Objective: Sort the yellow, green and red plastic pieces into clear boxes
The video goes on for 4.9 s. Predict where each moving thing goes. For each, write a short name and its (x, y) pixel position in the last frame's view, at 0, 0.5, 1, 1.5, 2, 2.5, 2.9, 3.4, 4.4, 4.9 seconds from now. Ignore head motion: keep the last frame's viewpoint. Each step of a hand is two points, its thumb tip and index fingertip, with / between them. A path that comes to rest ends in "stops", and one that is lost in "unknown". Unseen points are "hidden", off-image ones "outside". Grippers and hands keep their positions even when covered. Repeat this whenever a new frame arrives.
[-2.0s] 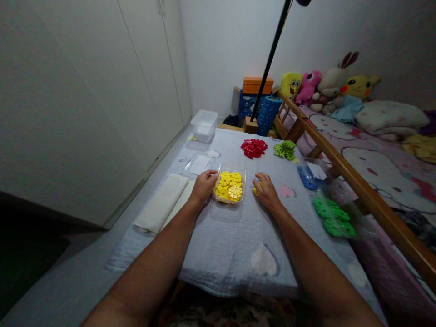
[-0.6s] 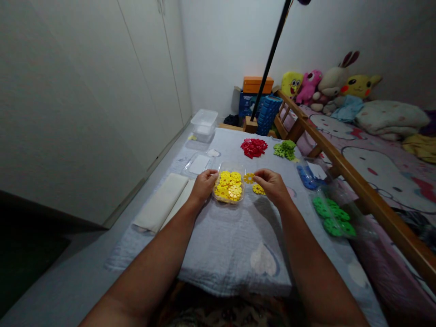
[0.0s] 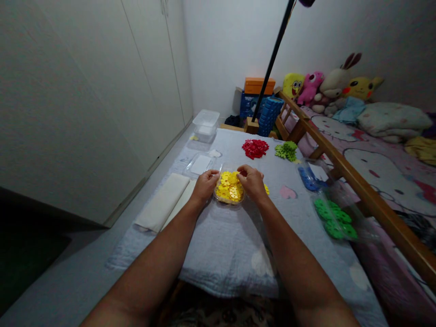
yellow plastic gear piece: hidden (260, 188) (261, 188) (258, 184) (242, 180) hidden hidden hidden hidden hidden
yellow plastic gear piece: hidden hidden hidden hidden hidden hidden (257, 190) (258, 190) (258, 182) (252, 178)
right hand: (238, 176)/(236, 172) (257, 177)/(254, 176) (261, 188)/(261, 188) (260, 181)/(261, 183) (248, 178)/(249, 180) (245, 181)/(243, 179) (259, 180)/(258, 179) (258, 190)/(260, 190) (260, 178)/(262, 181) (255, 176)/(256, 177)

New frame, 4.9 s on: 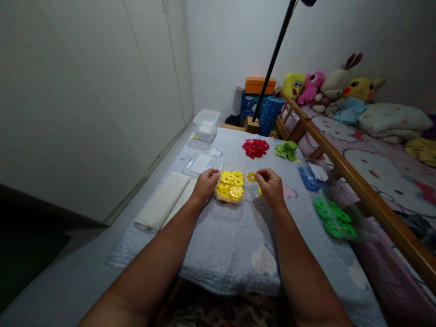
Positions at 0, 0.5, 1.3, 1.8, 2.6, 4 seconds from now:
clear lid with white label: (202, 163) (202, 163) (202, 163) (202, 163) (202, 163) (210, 159)
yellow plastic gear piece: (252, 177) (235, 184) hidden hidden hidden hidden
yellow plastic gear piece: (260, 192) (261, 191) (262, 190) (262, 182) (236, 184) hidden
left hand: (222, 175)/(221, 174) (223, 175)/(221, 174) (222, 174)/(221, 174) (222, 175)/(221, 174) (226, 177)/(225, 176) (209, 173)/(209, 172)
right hand: (255, 175)/(256, 176) (239, 183)/(238, 182) (261, 192)/(263, 189) (263, 180)/(266, 180) (242, 182)/(239, 180) (254, 180)/(252, 179)

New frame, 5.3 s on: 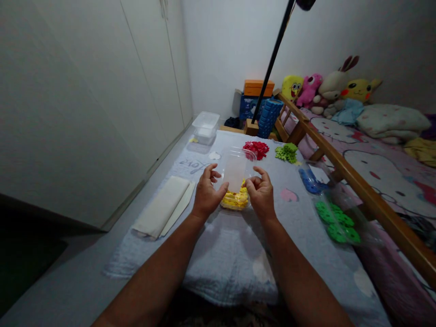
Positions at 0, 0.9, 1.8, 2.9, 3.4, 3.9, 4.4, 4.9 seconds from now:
clear lid with white label: (234, 169) (237, 185) (236, 186) (236, 185) (235, 185) (235, 185) (235, 185) (236, 181)
left hand: (225, 184)/(216, 166) (223, 187)/(223, 178) stops
right hand: (246, 181)/(252, 169) (250, 188)/(251, 180) (246, 186)/(248, 181) unknown

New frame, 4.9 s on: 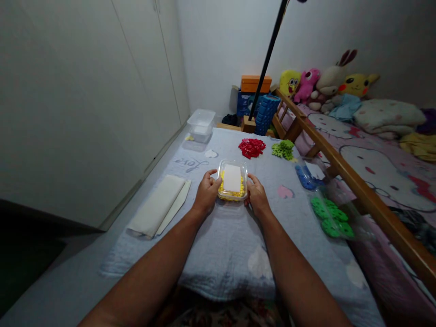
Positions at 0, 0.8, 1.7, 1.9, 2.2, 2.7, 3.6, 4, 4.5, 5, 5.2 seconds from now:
clear plastic box of yellow pieces: (232, 186) (228, 169) (225, 164) stops
clear lid with white label: (232, 178) (228, 161) (226, 158) stops
bunch of lime green plastic pieces: (283, 149) (283, 149) (281, 148) (279, 149) (279, 150) (278, 156) (263, 178) (263, 178) (249, 190) stops
left hand: (223, 178)/(218, 172) (218, 163)/(216, 159) (214, 160)/(211, 157) stops

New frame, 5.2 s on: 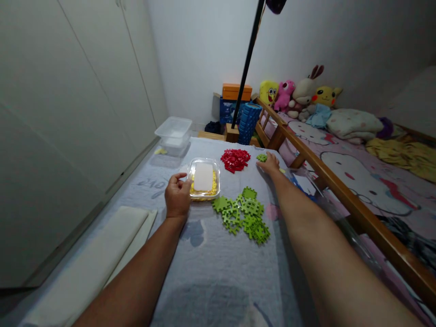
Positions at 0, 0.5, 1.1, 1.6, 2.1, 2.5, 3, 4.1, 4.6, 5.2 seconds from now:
clear plastic box of yellow pieces: (204, 183) (203, 183) (204, 183) (204, 184) (204, 184) (205, 184) (209, 187) (261, 178) (262, 167) (273, 162)
clear lid with white label: (204, 176) (203, 176) (204, 177) (204, 177) (204, 177) (204, 176) (209, 177) (261, 172) (263, 161) (272, 155)
small bunch of lime green plastic pieces: (262, 158) (260, 162) (256, 172) (254, 185) (238, 199) hidden hidden hidden hidden hidden
right hand: (258, 163)/(266, 154) (259, 166)/(261, 161) (253, 167)/(259, 162) (250, 186)/(249, 182) (239, 194)/(236, 191) (221, 185)/(222, 180) (224, 187)/(225, 178) (259, 182)/(257, 179) (261, 173)/(258, 173) (263, 163)/(259, 160)

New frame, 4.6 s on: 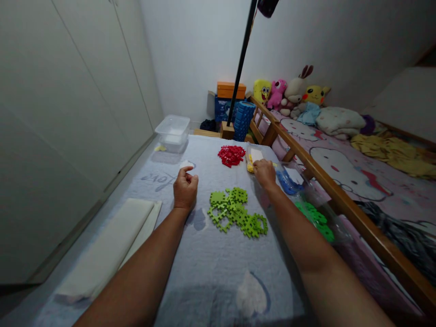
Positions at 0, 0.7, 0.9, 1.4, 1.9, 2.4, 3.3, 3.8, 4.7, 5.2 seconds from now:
clear plastic box of yellow pieces: (256, 161) (266, 157) (265, 155) (268, 155) (270, 154) (273, 156) (274, 156) stops
clear lid with white label: (257, 155) (265, 150) (265, 149) (268, 149) (271, 148) (275, 149) (277, 150) stops
right hand: (256, 167)/(253, 167) (257, 157)/(254, 155) (261, 158)/(256, 157) unknown

